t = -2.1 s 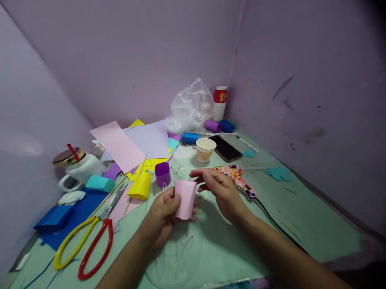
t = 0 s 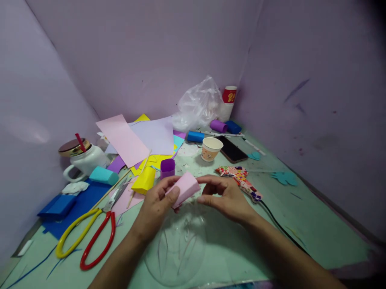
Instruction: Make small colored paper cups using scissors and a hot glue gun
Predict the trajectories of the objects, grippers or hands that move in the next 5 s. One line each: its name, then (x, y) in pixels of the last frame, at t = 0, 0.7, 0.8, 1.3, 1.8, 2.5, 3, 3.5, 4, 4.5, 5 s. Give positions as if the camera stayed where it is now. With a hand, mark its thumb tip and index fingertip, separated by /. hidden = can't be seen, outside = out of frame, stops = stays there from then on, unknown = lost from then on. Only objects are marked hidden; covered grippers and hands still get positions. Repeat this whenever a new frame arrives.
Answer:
pink paper cup: (183, 189) (162, 176) (164, 177) (174, 183) stops
floral hot glue gun: (239, 177) (238, 174) (240, 172) (223, 199) (215, 207) (217, 207) (213, 209) (213, 208) (213, 208) (213, 208) (219, 203)
left hand: (183, 187)/(183, 179) (164, 176)/(165, 168) (164, 176)/(166, 169) (178, 181)/(172, 174) (182, 185)/(174, 176) (182, 186)/(175, 176) (181, 187)/(175, 176) (181, 188)/(176, 176) (182, 188)/(176, 176) (182, 188)/(176, 177) (180, 185)/(172, 175)
right hand: (196, 195)/(193, 183) (236, 177)/(242, 184) (238, 178)/(239, 182) (222, 216)/(213, 212) (215, 223)/(202, 203) (217, 222)/(204, 205) (214, 222)/(198, 202) (214, 221)/(198, 203) (214, 222)/(200, 204) (213, 221)/(198, 201) (215, 221)/(211, 222)

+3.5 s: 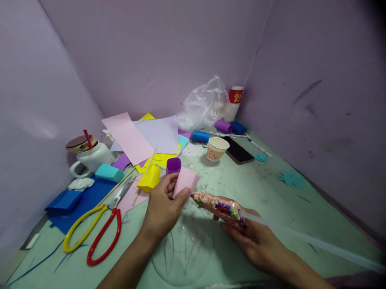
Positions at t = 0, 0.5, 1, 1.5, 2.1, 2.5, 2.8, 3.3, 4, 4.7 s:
pink paper cup: (185, 183) (186, 182) (186, 183) (184, 183) (186, 184) (185, 184) (186, 183) (186, 183) (186, 187) (195, 191)
floral hot glue gun: (222, 208) (222, 208) (222, 208) (228, 203) (224, 204) (221, 206) (220, 207) (223, 203) (254, 172) (262, 173)
left hand: (190, 187)/(183, 174) (191, 186)/(183, 175) (191, 186)/(183, 175) (188, 183)/(180, 173) (188, 184)/(182, 176) (190, 186)/(183, 176) (190, 187)/(183, 176) (192, 187)/(183, 176) (184, 181)/(185, 178) (194, 187)/(192, 180)
right hand: (222, 221)/(206, 202) (223, 222)/(208, 204) (222, 221)/(206, 200) (224, 221)/(219, 222) (222, 218)/(215, 213) (221, 220)/(208, 200) (219, 220)/(203, 203) (221, 218)/(208, 204) (249, 189)/(251, 189) (262, 182)/(259, 166)

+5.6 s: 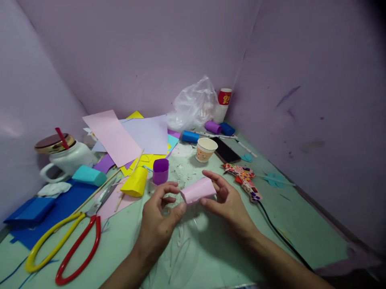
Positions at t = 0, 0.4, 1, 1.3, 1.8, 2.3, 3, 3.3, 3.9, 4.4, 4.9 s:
pink paper cup: (198, 191) (198, 193) (199, 197) (194, 196) (201, 197) (199, 199) (200, 197) (195, 203) (197, 192) (190, 195) (186, 205)
left hand: (185, 201)/(178, 193) (184, 205)/(178, 200) (191, 205)/(186, 190) (184, 200)/(180, 183) (191, 206)/(179, 182) (193, 207)/(184, 187) (177, 189)/(184, 182) (173, 188)/(185, 182) (179, 191)/(184, 186) (184, 200)/(185, 188) (183, 197)/(183, 188)
right hand: (199, 201)/(201, 174) (198, 202)/(201, 176) (197, 209)/(198, 180) (201, 206)/(205, 179) (199, 205)/(205, 176) (201, 205)/(204, 182) (200, 202)/(203, 181) (196, 207)/(198, 190) (197, 200)/(197, 176) (207, 198)/(209, 180) (194, 207)/(200, 206)

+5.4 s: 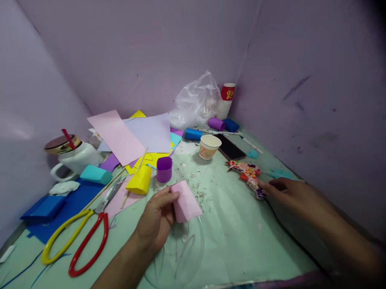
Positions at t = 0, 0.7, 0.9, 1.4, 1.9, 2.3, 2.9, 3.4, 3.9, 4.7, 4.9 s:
pink paper cup: (186, 201) (173, 192) (174, 190) (172, 208) (177, 211) (178, 212) (179, 213) stops
floral hot glue gun: (248, 174) (247, 172) (245, 172) (236, 172) (220, 191) (216, 192) (213, 194) (214, 196) (214, 196) (220, 198) (221, 196)
left hand: (180, 192)/(180, 188) (169, 185)/(176, 180) (168, 183)/(174, 178) (179, 195)/(183, 188) (190, 201)/(187, 197) (192, 205)/(191, 200) (192, 204)/(193, 200) (196, 210)/(195, 196) (198, 210)/(195, 194) (200, 209)/(194, 194) (199, 207)/(195, 194)
right hand: (258, 181)/(264, 189) (245, 175)/(257, 183) unknown

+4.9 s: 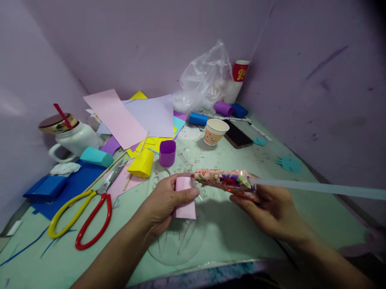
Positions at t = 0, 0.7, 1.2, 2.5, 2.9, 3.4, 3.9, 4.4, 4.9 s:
pink paper cup: (185, 198) (184, 198) (182, 198) (195, 197) (199, 196) (196, 195) (201, 196) (204, 192) (202, 196)
floral hot glue gun: (228, 181) (227, 183) (226, 183) (252, 169) stops
left hand: (206, 190)/(200, 178) (203, 191)/(194, 177) (192, 190)/(193, 178) (189, 176)/(203, 186) (192, 176)/(209, 191) (190, 174)/(214, 198) (197, 178)/(211, 203) (204, 183)/(213, 198) (211, 206)/(213, 202)
right hand: (232, 195)/(225, 182) (234, 197)/(225, 189) (234, 197)/(223, 186) (243, 209)/(242, 174) (212, 207)/(200, 197) (207, 206)/(196, 197) (213, 207)/(203, 197) (207, 205)/(200, 182) (208, 208)/(199, 192)

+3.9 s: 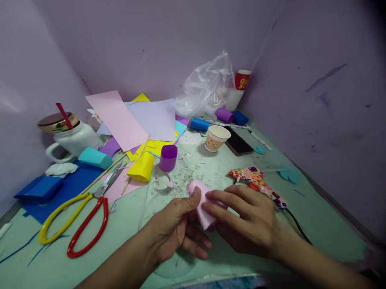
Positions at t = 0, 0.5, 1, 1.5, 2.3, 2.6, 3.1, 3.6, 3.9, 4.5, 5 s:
pink paper cup: (202, 204) (206, 200) (204, 205) (207, 204) (238, 193) (241, 196) (237, 197) (243, 202) (254, 192) (210, 195) (211, 197)
left hand: (199, 186)/(212, 212) (207, 191)/(214, 206) (214, 216)/(214, 211) (224, 249)/(225, 223) (200, 220)/(198, 211) (200, 222)/(201, 211) (203, 220)/(203, 216) (203, 219)/(204, 217) (204, 211)/(205, 207) (194, 184)/(197, 190) (215, 218)/(202, 178)
right hand: (214, 216)/(205, 206) (209, 214)/(203, 190) (210, 217)/(201, 200) (218, 214)/(207, 194) (237, 205)/(223, 176) (246, 210)/(226, 181) (234, 205)/(230, 192) (239, 208)/(236, 198) (255, 205)/(252, 183) (215, 205)/(215, 191) (220, 194)/(205, 184)

